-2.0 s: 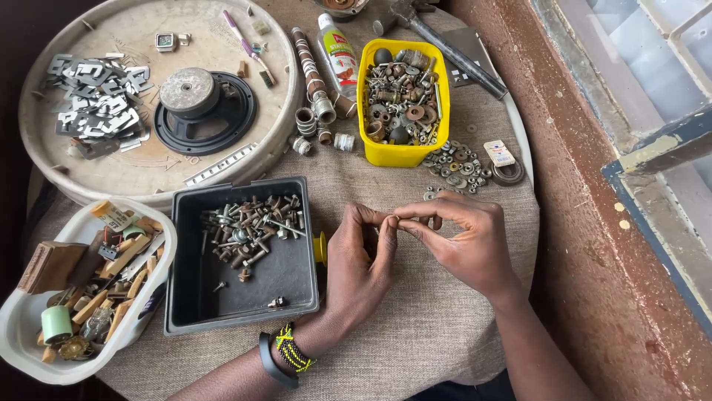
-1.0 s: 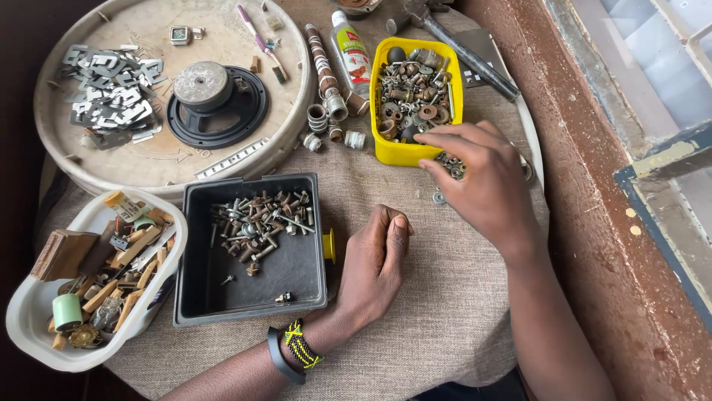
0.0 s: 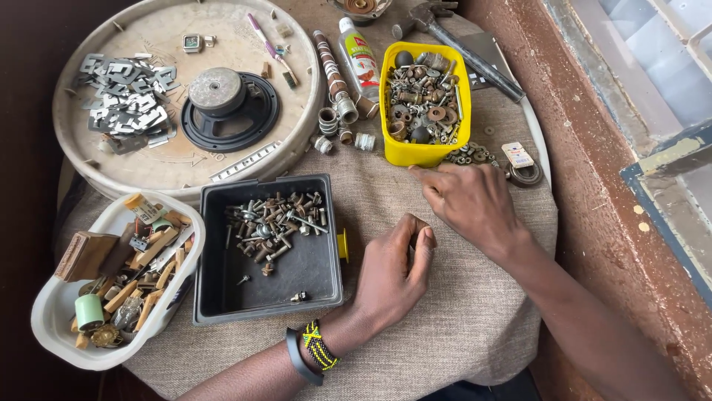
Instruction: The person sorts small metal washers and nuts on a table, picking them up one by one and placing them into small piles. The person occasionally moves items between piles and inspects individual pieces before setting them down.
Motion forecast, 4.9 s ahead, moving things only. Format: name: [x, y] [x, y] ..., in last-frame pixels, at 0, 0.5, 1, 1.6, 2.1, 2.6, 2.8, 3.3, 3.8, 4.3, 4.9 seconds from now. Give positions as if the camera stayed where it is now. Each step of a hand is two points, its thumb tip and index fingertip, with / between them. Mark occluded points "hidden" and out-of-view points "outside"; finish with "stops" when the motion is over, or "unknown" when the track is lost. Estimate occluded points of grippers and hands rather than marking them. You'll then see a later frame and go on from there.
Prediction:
small white printed card: [517, 155] [517, 155] [517, 155] [517, 155] [517, 155] [517, 155] [517, 155] [517, 155] [509, 180] [481, 232] [474, 249]
yellow tub of hardware: [425, 105] [425, 105] [425, 105] [425, 110] [421, 119] stops
bunch of small washers and nuts: [472, 156] [472, 156] [472, 156] [472, 156] [472, 156] [480, 185] [466, 186] [486, 202] [475, 206] [466, 233] [454, 230]
left hand: [425, 231]/[430, 243] [425, 230]/[434, 244] [424, 226]/[428, 239] [432, 229]/[427, 244] [448, 243]/[445, 235] [464, 241]/[463, 201] [464, 243]/[461, 196] [462, 246]/[463, 192] [469, 244]/[458, 197] [450, 248]/[441, 200] [411, 243]/[436, 199]
right hand: [432, 179]/[416, 177] [434, 175]/[422, 176] [429, 141]/[426, 138] [426, 160]/[420, 149] [521, 131]/[513, 118] [452, 175]/[443, 157] [478, 208]/[450, 179] [524, 202]/[494, 180] [482, 186]/[480, 161] [470, 241]/[452, 206] [477, 230]/[455, 213]

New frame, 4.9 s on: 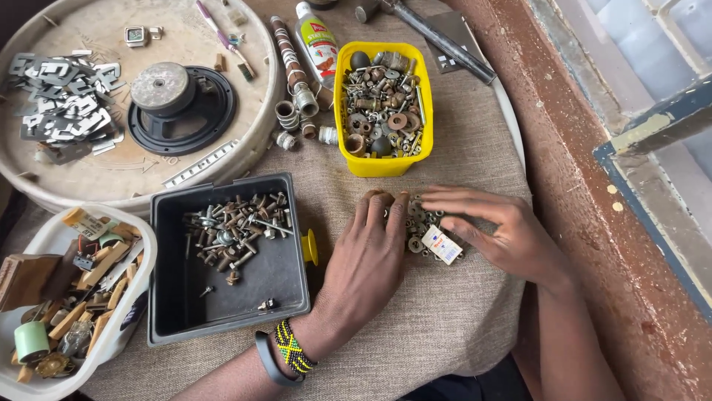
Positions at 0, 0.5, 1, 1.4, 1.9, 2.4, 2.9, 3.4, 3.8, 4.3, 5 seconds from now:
small white printed card: [442, 245] [442, 253] [462, 188] stops
round metal ball bearing: [502, 158] [502, 158] [502, 158] [452, 214] [253, 287] [266, 277] stops
small metal screw: hidden hidden hidden hidden hidden [392, 202] [419, 119] hidden hidden hidden hidden
flat metal washer: hidden hidden hidden hidden hidden hidden hidden [430, 216] [441, 193] hidden hidden
left hand: [379, 241]/[403, 193] [390, 238]/[402, 205] [391, 234]/[407, 211] [394, 233]/[400, 220] [400, 219]/[404, 218] [390, 215]/[395, 193] [419, 235]/[418, 218] [414, 219]/[411, 220] [416, 230]/[415, 216] [435, 250]/[413, 239] [404, 233]/[402, 227]
right hand: [444, 226]/[421, 208] [437, 253]/[442, 247] [475, 192]/[474, 177] [442, 245]/[443, 185] [255, 311]/[239, 279] [412, 216]/[401, 204] [429, 124]/[427, 114] [436, 217]/[433, 210] [446, 193]/[446, 194] [471, 173]/[469, 164] [410, 268]/[418, 238]

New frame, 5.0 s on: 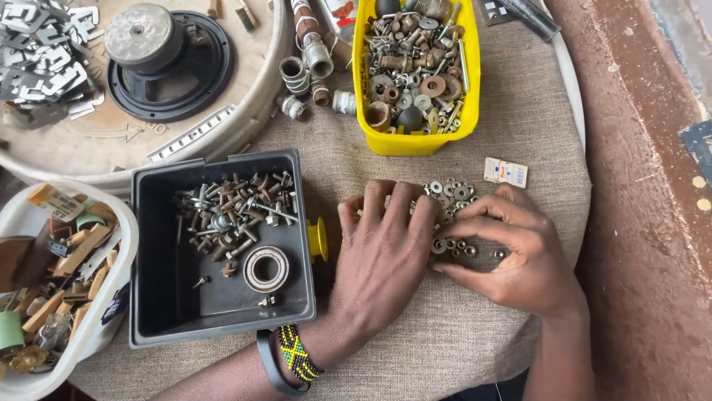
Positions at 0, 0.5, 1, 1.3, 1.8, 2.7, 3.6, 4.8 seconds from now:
flat metal washer: hidden [464, 223] [477, 178] hidden hidden hidden hidden hidden
left hand: [428, 228]/[426, 220] [472, 235]/[448, 225] [439, 230]/[440, 216] [419, 249]/[434, 200] [412, 223]/[420, 212] [462, 235]/[448, 217] [390, 236]/[417, 190] [462, 231]/[442, 227]
right hand: [433, 269]/[445, 234] [473, 225]/[475, 212] [489, 185]/[495, 177] [469, 129]/[464, 125] [482, 202]/[477, 195] [457, 246]/[464, 213] [497, 128]/[473, 112] [489, 222]/[480, 214]

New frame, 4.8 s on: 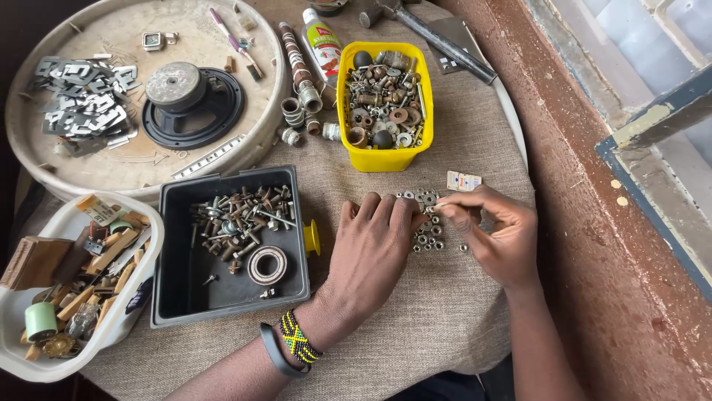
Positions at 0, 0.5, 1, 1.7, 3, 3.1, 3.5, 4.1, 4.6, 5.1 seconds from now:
flat metal washer: [435, 208] [414, 109] hidden hidden hidden hidden hidden hidden hidden hidden
flat metal washer: hidden hidden hidden hidden hidden hidden hidden hidden [429, 214] [411, 141]
left hand: [425, 218]/[410, 217] [414, 229]/[411, 224] [414, 219]/[416, 215] [401, 232]/[411, 219] [392, 237]/[394, 237] [392, 237]/[395, 236] [389, 245]/[395, 235] [395, 245]/[405, 232] [413, 219]/[418, 201] [414, 233]/[419, 226]
right hand: [444, 209]/[437, 204] [426, 121]/[413, 106] [430, 218]/[422, 202] [433, 163]/[425, 157] [410, 258]/[411, 240] [410, 262]/[410, 228] [428, 220]/[427, 207] [430, 218]/[416, 205] [438, 219]/[433, 212] [418, 129]/[414, 110]

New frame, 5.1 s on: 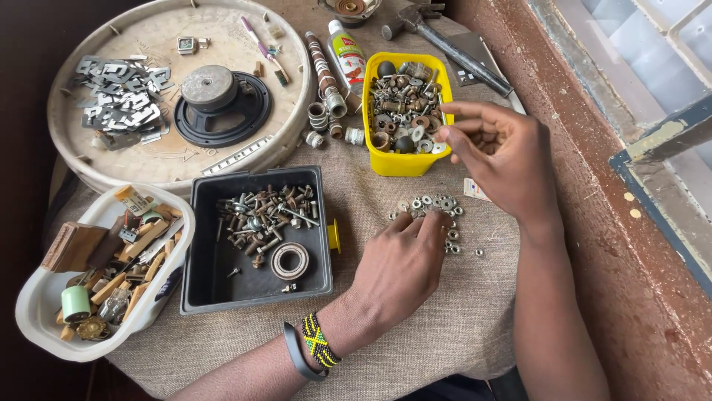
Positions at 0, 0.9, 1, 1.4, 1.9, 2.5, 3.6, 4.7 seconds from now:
flat metal washer: hidden [444, 151] [440, 120] hidden hidden hidden hidden hidden
left hand: [437, 233]/[442, 227] [402, 240]/[425, 205] [400, 239]/[424, 217] [411, 248]/[415, 233] [444, 228]/[448, 220] [389, 232]/[423, 179] [424, 214]/[426, 210] [409, 209]/[408, 202]
right hand: [446, 134]/[443, 116] [455, 160]/[450, 165] [451, 126]/[447, 135] [464, 176]/[454, 177] [461, 239]/[449, 216] [449, 146]/[445, 141] [451, 219]/[438, 208] [440, 221]/[434, 212]

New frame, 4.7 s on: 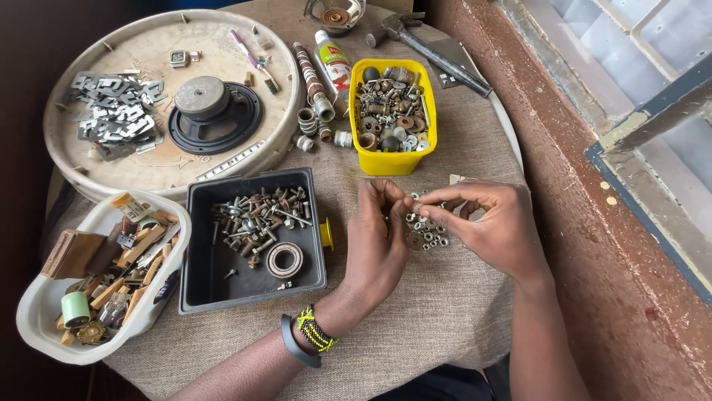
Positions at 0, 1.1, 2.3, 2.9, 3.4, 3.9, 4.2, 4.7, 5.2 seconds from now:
left hand: [397, 201]/[396, 194] [423, 242]/[410, 229] [418, 234]/[427, 217] [407, 235]/[419, 230] [445, 246]/[437, 240] [418, 249]/[429, 239] [417, 250]/[424, 237] [429, 236]/[428, 229] [427, 217]/[425, 211]
right hand: [425, 210]/[419, 201] [465, 235]/[449, 224] [438, 138]/[434, 142] [458, 242]/[454, 234] [469, 244]/[470, 231] [439, 122]/[434, 114] [446, 161]/[438, 150] [448, 244]/[440, 228] [446, 209]/[441, 201]

